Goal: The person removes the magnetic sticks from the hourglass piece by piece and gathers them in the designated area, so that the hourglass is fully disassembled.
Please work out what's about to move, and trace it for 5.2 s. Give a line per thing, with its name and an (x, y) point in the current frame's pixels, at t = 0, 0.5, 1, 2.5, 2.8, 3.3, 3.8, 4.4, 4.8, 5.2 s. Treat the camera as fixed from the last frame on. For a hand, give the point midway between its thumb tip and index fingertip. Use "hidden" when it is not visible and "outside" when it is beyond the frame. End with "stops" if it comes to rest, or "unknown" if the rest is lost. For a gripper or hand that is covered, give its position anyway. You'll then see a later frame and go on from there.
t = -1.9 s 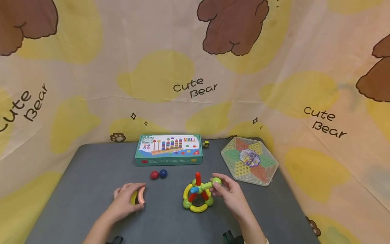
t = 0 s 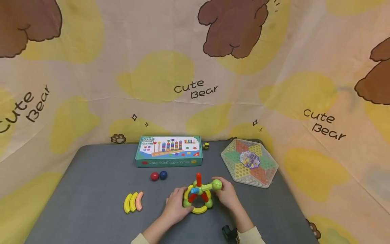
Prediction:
green magnetic ball: (217, 185) (212, 186) (208, 186) (205, 184) (201, 176) (176, 175) (173, 174) stops
light green magnetic stick: (207, 187) (203, 188) (198, 190) (195, 193) stops
red magnetic stick: (199, 180) (194, 182) (189, 184) (184, 186) stops
blue magnetic stick: (195, 191) (190, 193) (186, 196) (180, 198) stops
green magnetic ball: (200, 190) (195, 192) (191, 195) (186, 197) stops
red magnetic stick: (193, 198) (188, 200) (184, 203) (179, 205) stops
yellow and green magnetic hourglass ring base: (198, 200) (194, 202) (191, 205) (187, 206) stops
left hand: (189, 199) (188, 199) (186, 204) (180, 203) stops
right hand: (210, 184) (201, 191) (209, 177) (201, 180) (196, 174) (172, 176) (169, 175) (178, 171) (189, 180) (194, 191)

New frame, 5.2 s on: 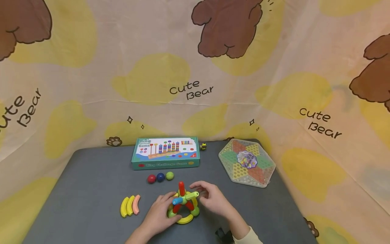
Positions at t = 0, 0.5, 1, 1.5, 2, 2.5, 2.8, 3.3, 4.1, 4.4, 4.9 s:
light green magnetic stick: (193, 195) (192, 194) (204, 186) (222, 194) (218, 197) stops
red magnetic stick: (182, 188) (182, 188) (182, 189) (183, 189) (183, 189) (184, 189) (184, 190) (186, 191) (193, 189) (196, 187) (211, 186)
right hand: (191, 193) (185, 197) (198, 188) (216, 193) (216, 197) (213, 188) (202, 188) (185, 193) (187, 191) (190, 189) (207, 186)

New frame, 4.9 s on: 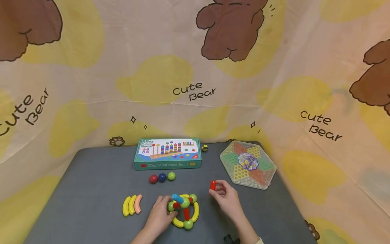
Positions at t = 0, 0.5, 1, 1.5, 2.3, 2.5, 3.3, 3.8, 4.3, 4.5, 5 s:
red magnetic stick: (213, 186) (222, 189) (224, 193) (223, 195) stops
blue magnetic stick: (177, 199) (177, 199) (180, 197) (180, 197) (182, 195) (183, 195) (185, 196) (186, 195) (190, 187) (192, 186) (198, 183)
red magnetic stick: (177, 205) (177, 205) (179, 203) (180, 203) (181, 201) (181, 201) (184, 202) (184, 199) (184, 197) stops
left hand: (173, 208) (174, 208) (175, 208) (175, 208) (177, 205) (178, 206) (180, 208) (184, 211) (180, 210) stops
right hand: (209, 187) (218, 190) (221, 194) (220, 197) (217, 189) (211, 188) (187, 189) (181, 198) (185, 190) (186, 189) (193, 185)

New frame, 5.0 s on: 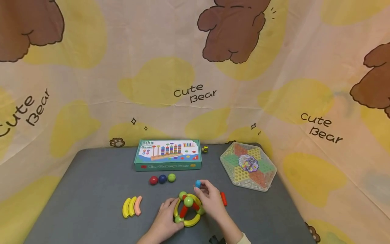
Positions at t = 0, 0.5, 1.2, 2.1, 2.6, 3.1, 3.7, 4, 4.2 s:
blue magnetic stick: (198, 184) (220, 189) (230, 196) hidden hidden (228, 198) stops
red magnetic stick: (196, 206) (194, 209) (192, 210) (190, 213) stops
right hand: (193, 186) (216, 187) (227, 194) (221, 189) (202, 190) (182, 204) (181, 205) (181, 204) (182, 201)

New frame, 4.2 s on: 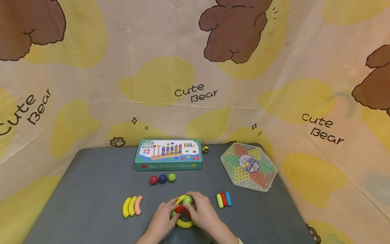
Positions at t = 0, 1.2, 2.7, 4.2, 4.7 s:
green magnetic ball: (188, 200) (187, 176) (182, 178) stops
right hand: (182, 201) (183, 177) (183, 177) (185, 222) (186, 218)

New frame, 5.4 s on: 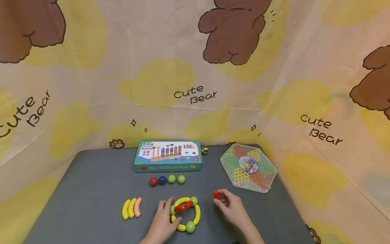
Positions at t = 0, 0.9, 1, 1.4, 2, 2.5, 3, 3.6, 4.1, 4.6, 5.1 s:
red magnetic stick: (216, 195) (234, 195) (233, 196) (232, 199) stops
red magnetic stick: (188, 205) (191, 206) (191, 206) (192, 206) (192, 207) (192, 208) (193, 207) (197, 198) (217, 191) (239, 193) (235, 196)
right hand: (212, 198) (231, 196) (230, 197) (232, 195) (210, 197) (192, 207) (188, 210) (192, 201) (214, 193) (236, 195) (234, 198)

